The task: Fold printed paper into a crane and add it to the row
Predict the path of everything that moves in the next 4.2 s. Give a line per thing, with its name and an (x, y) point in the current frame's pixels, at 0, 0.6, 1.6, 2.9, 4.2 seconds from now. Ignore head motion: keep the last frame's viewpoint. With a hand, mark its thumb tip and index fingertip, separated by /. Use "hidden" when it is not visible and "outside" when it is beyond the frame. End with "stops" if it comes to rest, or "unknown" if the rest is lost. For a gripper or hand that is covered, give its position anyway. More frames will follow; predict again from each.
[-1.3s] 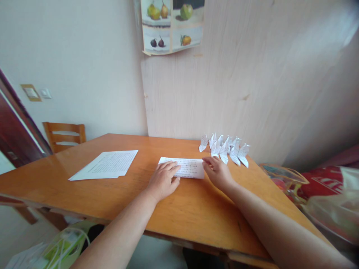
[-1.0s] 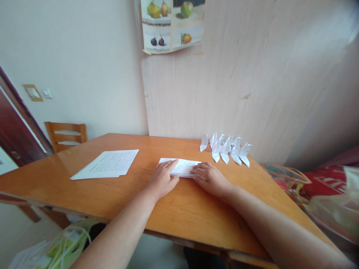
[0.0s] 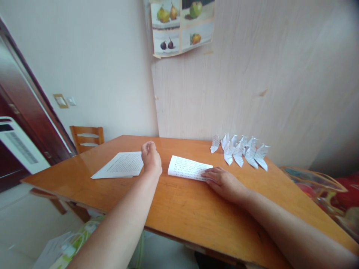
folded printed paper sheet: (190, 169) (193, 168) (192, 172) (192, 182) (193, 188)
left hand: (153, 144)/(154, 142) (185, 164)/(190, 158) (193, 185)/(196, 180) (195, 197)/(197, 192) (198, 212)/(196, 190)
right hand: (209, 182)/(201, 177) (210, 183)/(201, 176) (213, 176)/(208, 170) (211, 195)/(211, 192) (214, 198)/(206, 189)

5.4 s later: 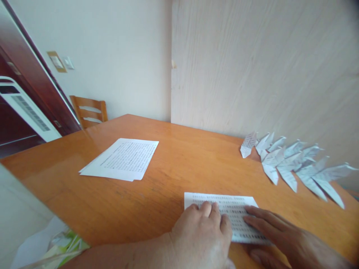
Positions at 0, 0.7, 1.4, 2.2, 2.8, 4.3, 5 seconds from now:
folded printed paper sheet: (224, 217) (226, 218) (221, 215) (224, 215) (225, 221) (228, 227) (226, 222)
left hand: (237, 265)/(225, 217) (241, 265)/(225, 217) (234, 267)/(227, 218) outside/(236, 224) outside/(233, 226) outside/(238, 229) unknown
right hand: (259, 247)/(242, 220) (260, 250)/(244, 220) (259, 260)/(245, 214) outside/(247, 214) outside/(247, 214) outside/(251, 237) outside/(261, 244)

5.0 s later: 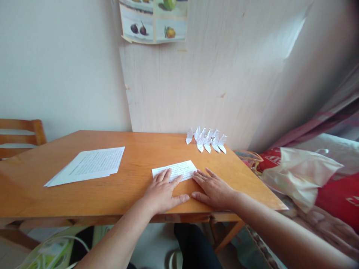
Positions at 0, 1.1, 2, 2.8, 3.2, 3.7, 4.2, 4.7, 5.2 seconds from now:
right hand: (193, 196)/(191, 177) (184, 170)/(182, 161) (185, 170)/(182, 161) (185, 171)/(183, 161) (185, 171)/(183, 161) (185, 171)/(183, 161) (185, 171)/(183, 162) (186, 167)/(185, 160) (185, 175)/(182, 170)

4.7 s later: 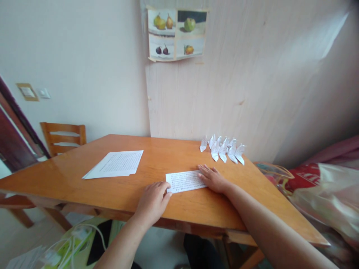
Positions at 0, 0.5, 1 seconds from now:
folded printed paper sheet: (186, 181) (185, 184) (190, 201)
left hand: (170, 193)/(171, 190) (173, 196)/(175, 192) (173, 225)/(177, 214)
right hand: (199, 175)/(198, 167) (197, 182)/(194, 177) (199, 217)/(196, 198)

